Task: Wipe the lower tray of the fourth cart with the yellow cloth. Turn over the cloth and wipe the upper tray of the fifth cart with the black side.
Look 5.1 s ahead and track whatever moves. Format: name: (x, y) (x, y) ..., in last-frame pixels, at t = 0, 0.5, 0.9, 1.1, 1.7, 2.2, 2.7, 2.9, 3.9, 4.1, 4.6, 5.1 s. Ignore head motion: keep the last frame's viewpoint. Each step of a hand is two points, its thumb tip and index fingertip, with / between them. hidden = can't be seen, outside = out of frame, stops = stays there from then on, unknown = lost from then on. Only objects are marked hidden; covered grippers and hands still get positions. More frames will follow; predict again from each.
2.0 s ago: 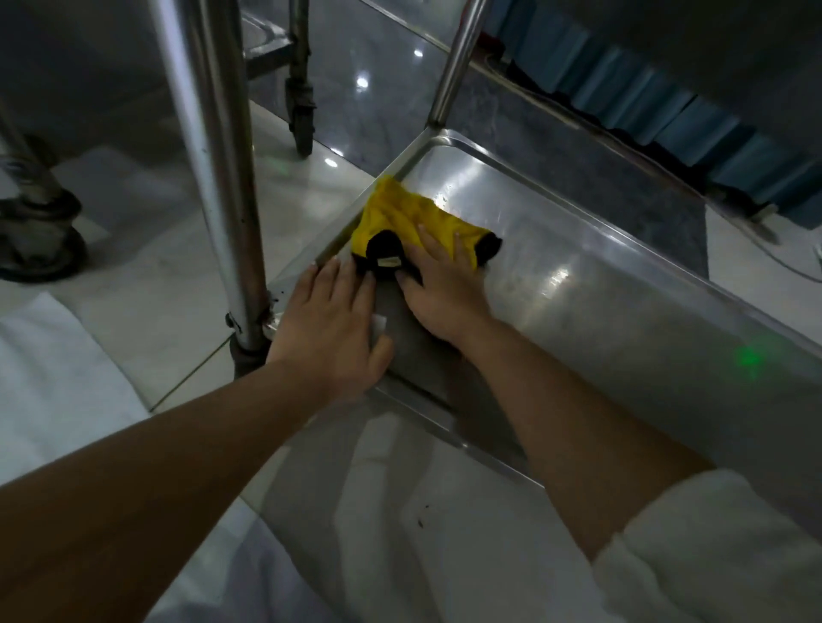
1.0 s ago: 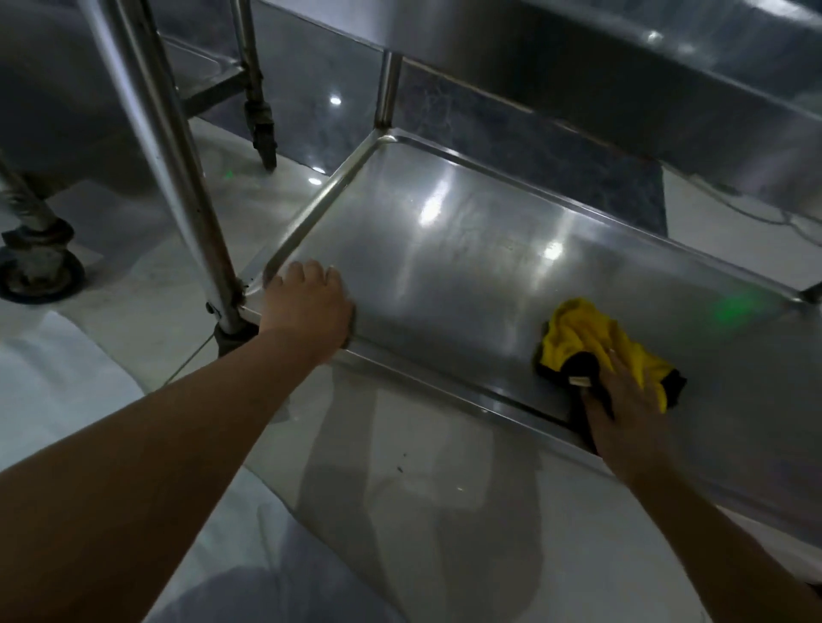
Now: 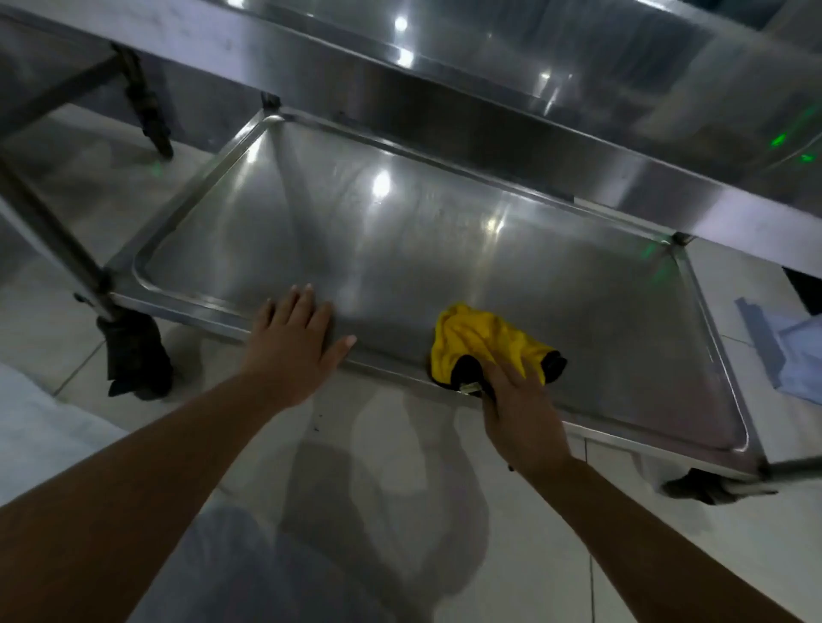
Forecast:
yellow and black cleaning cloth: (492, 349) (191, 270) hidden hidden hidden hidden hidden hidden hidden hidden hidden hidden
left hand: (350, 333)/(328, 297) (48, 256)/(144, 237) unknown
right hand: (485, 393)/(473, 345) (199, 317)/(146, 264) unknown

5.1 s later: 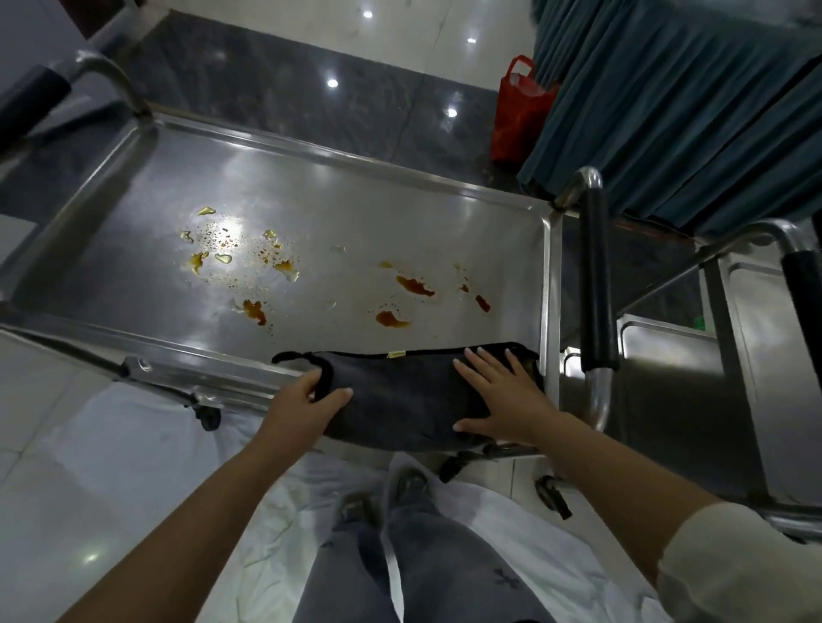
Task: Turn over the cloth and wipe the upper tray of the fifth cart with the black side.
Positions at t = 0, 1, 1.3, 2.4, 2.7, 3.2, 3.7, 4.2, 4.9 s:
yellow and black cleaning cloth: (414, 394) (479, 389) (478, 390) (485, 364) (480, 351) (502, 327) (484, 297) (477, 237) (444, 309)
left hand: (349, 386)/(349, 383) (434, 380)/(428, 366) (443, 381)/(432, 357) (472, 363)/(500, 346) (394, 372)/(403, 341) (384, 361)/(363, 326) (382, 363)/(358, 326) (379, 364)/(354, 326) (388, 350)/(368, 314)
right hand: (453, 421)/(454, 356) (492, 421)/(486, 371) (471, 454)/(469, 379) (490, 403)/(491, 361) (458, 378)/(462, 337) (469, 334)/(496, 302) (461, 316)/(469, 275) (454, 250)/(462, 217) (436, 319)/(435, 285)

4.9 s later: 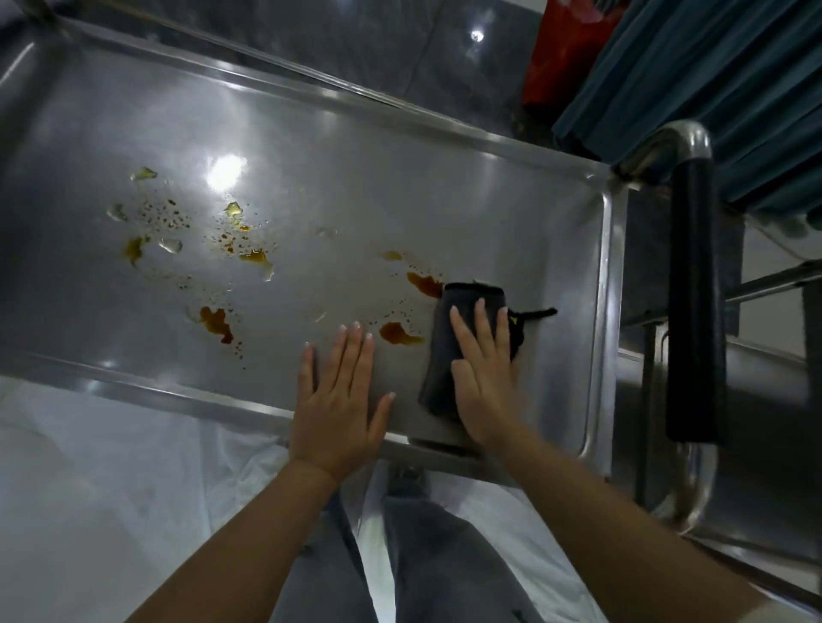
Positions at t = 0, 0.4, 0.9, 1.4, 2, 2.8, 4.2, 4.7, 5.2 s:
yellow and black cleaning cloth: (467, 344) (460, 366) (441, 377) (439, 290) (422, 165) (349, 359) (310, 172) (278, 314) (233, 349)
left hand: (388, 392)/(364, 337) (417, 410)/(420, 362) (337, 404)/(357, 364) (313, 372)/(316, 317) (318, 367)/(314, 310) (271, 368)/(272, 318) (188, 328)/(174, 282) (170, 336)/(162, 286) (41, 312)/(16, 268)
right hand: (456, 360)/(458, 306) (446, 376)/(460, 328) (422, 381)/(462, 349) (395, 310)/(439, 260) (417, 190)/(396, 145) (336, 371)/(343, 316) (301, 188)/(294, 156) (247, 339)/(271, 280) (198, 358)/(251, 323)

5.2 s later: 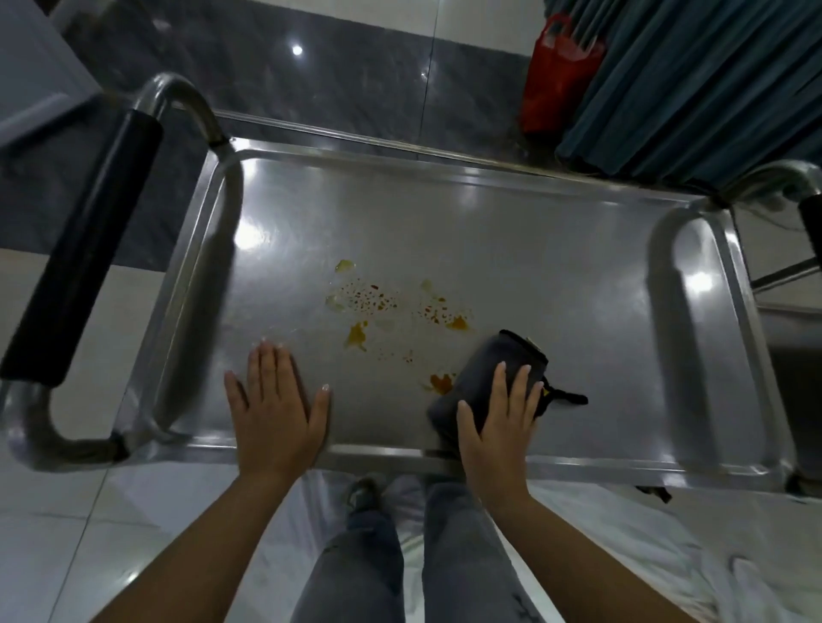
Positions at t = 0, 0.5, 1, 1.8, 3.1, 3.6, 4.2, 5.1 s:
yellow and black cleaning cloth: (495, 387) (457, 295) (415, 206) (405, 325) (330, 228) (286, 183) (276, 281) (265, 355)
left hand: (323, 385)/(276, 350) (321, 382)/(277, 350) (321, 382)/(277, 350) (322, 383)/(277, 353) (250, 372)/(224, 326) (251, 373)/(222, 325) (246, 371)/(220, 324) (224, 362)/(220, 325)
right hand: (464, 400)/(503, 361) (425, 304)/(461, 275) (396, 224)/(398, 190) (398, 358)/(388, 303) (320, 260)/(320, 211) (274, 208)/(267, 165) (285, 322)/(257, 284) (254, 407)/(239, 349)

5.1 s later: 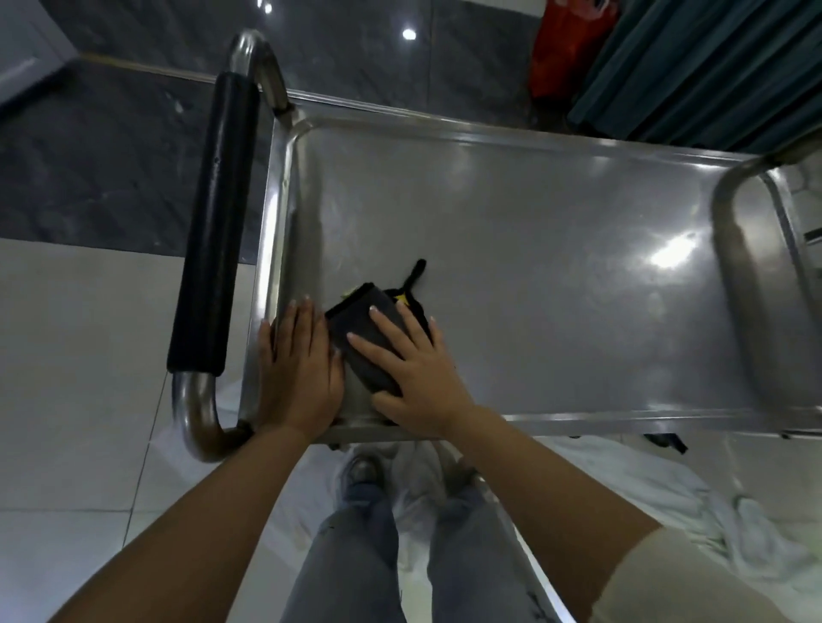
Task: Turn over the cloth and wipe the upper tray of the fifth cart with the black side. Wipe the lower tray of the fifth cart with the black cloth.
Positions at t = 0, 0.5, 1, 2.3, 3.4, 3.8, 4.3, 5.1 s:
yellow and black cleaning cloth: (379, 338) (632, 359) (732, 375) (727, 521) (583, 389) (585, 404) (727, 487) (654, 436)
left hand: (338, 347)/(320, 310) (392, 349)/(358, 309) (621, 393)/(599, 343) (558, 535)/(539, 481) (509, 388)/(493, 356) (497, 387)/(484, 356) (494, 380)/(476, 348) (508, 407)/(481, 350)
right hand: (374, 390)/(353, 333) (610, 386)/(620, 330) (685, 395)/(725, 346) (722, 561)/(725, 506) (559, 403)/(573, 378) (585, 416)/(589, 397) (736, 491)/(743, 483) (646, 450)/(640, 430)

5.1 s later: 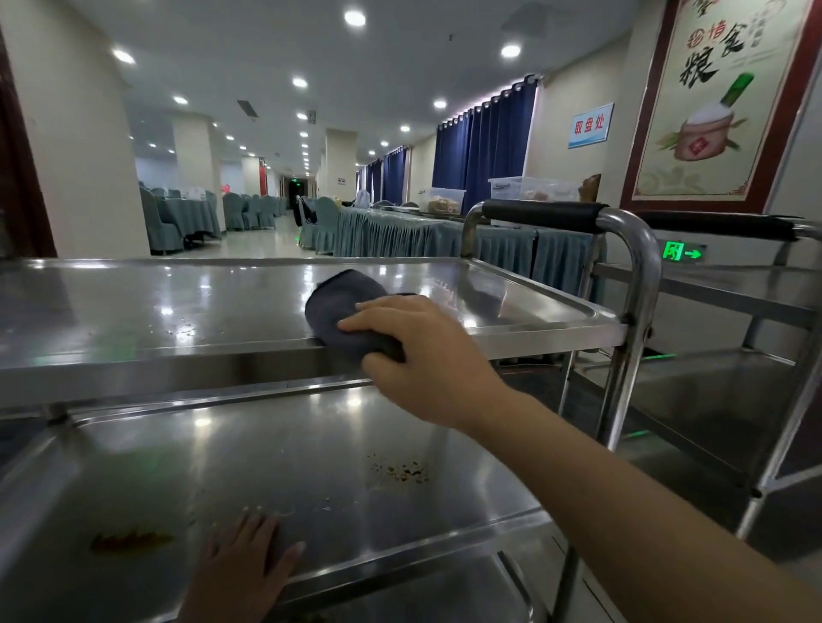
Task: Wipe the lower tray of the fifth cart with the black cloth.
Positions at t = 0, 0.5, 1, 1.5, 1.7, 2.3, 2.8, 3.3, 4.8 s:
yellow and black cleaning cloth: (356, 315) (521, 308) (443, 308) (472, 308) (392, 322) (434, 469) (486, 479) (417, 492) (367, 505)
left hand: (301, 544)/(277, 498) (302, 539)/(277, 505) (314, 547)/(286, 524) (356, 466)/(336, 431) (360, 473)/(338, 437) (331, 515)/(313, 484) (340, 526)/(309, 487) (341, 532)/(307, 490) (325, 526)/(300, 487)
right hand: (371, 351)/(340, 320) (541, 329)/(513, 295) (444, 347)/(423, 302) (473, 339)/(455, 299) (410, 372)/(379, 334) (447, 492)/(427, 462) (484, 506)/(480, 475) (408, 505)/(402, 478) (360, 512)/(349, 487)

